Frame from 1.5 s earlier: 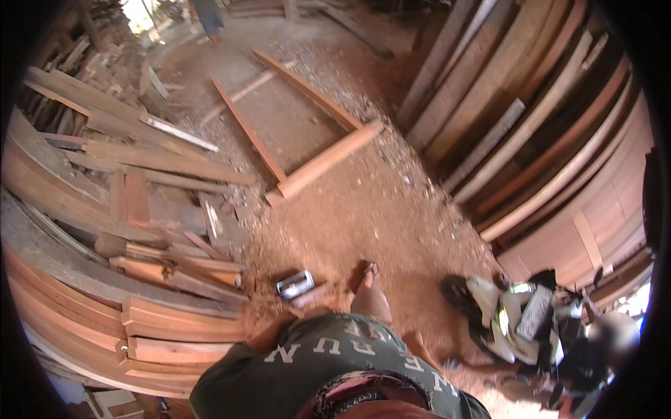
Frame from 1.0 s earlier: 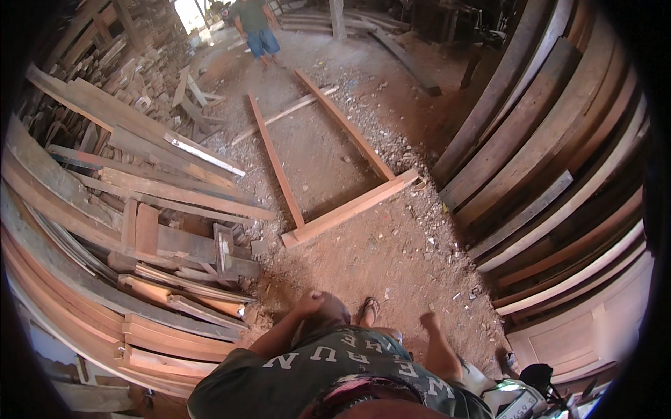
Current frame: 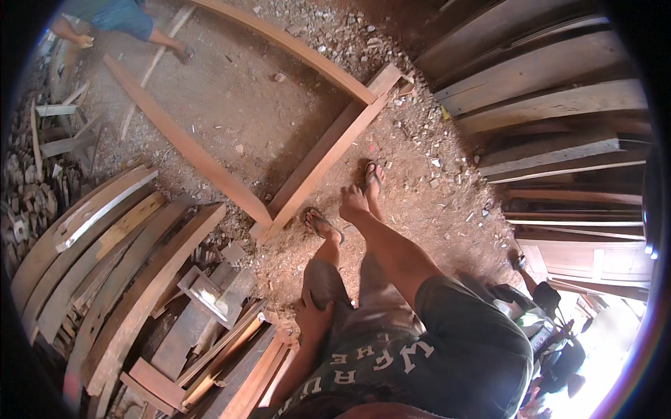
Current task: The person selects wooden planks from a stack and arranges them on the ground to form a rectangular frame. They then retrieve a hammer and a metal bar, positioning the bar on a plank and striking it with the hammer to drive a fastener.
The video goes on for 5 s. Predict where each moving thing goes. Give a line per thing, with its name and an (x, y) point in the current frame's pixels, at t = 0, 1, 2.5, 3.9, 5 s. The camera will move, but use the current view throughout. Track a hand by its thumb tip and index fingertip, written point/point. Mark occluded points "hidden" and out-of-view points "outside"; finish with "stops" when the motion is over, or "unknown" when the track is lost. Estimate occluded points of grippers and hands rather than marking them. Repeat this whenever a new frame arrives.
short reddish wooden plank: (327, 159) (339, 180) (346, 184) (498, 90) (498, 90)
left hand: (333, 305)/(307, 292) (330, 304)/(308, 295) (349, 199)/(343, 169) (247, 212)/(233, 208) (173, 143)/(173, 144)
right hand: (344, 208)/(342, 191) (329, 191)/(324, 188) (387, 179)/(389, 161) (412, 184)/(413, 183) (315, 18)/(319, 15)

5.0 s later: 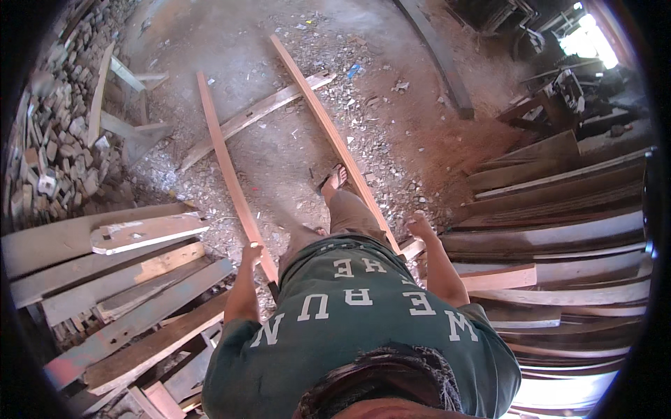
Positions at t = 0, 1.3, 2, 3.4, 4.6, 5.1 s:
left hand: (262, 246)/(259, 242) (264, 222)/(263, 226) (321, 221)/(323, 224) (303, 159)/(303, 158) (263, 270)/(263, 267) (270, 343)/(277, 334)
right hand: (405, 224)/(407, 218) (295, 79)/(297, 76) (189, 126)/(189, 126) (164, 271)/(165, 272) (279, 383)/(281, 380) (266, 396)/(267, 393)

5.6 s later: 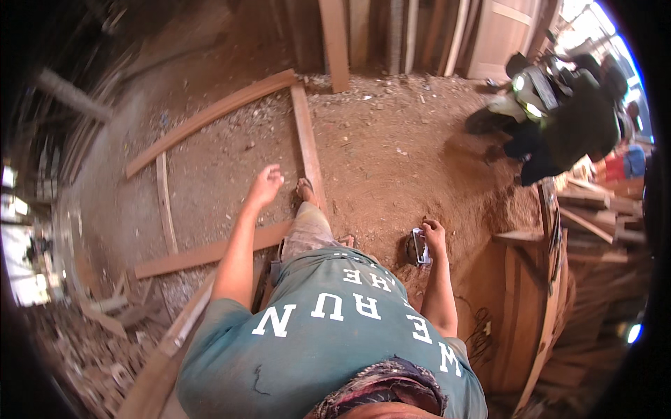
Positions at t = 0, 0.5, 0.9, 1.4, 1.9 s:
left hand: (281, 181)/(277, 170) (282, 273)/(280, 272) (276, 246)/(272, 245) (272, 259)/(269, 257) (282, 270)/(282, 268)
right hand: (424, 224)/(422, 221) (411, 226)/(409, 225) (402, 225)/(401, 225) (389, 189)/(388, 189) (418, 241)/(419, 242)

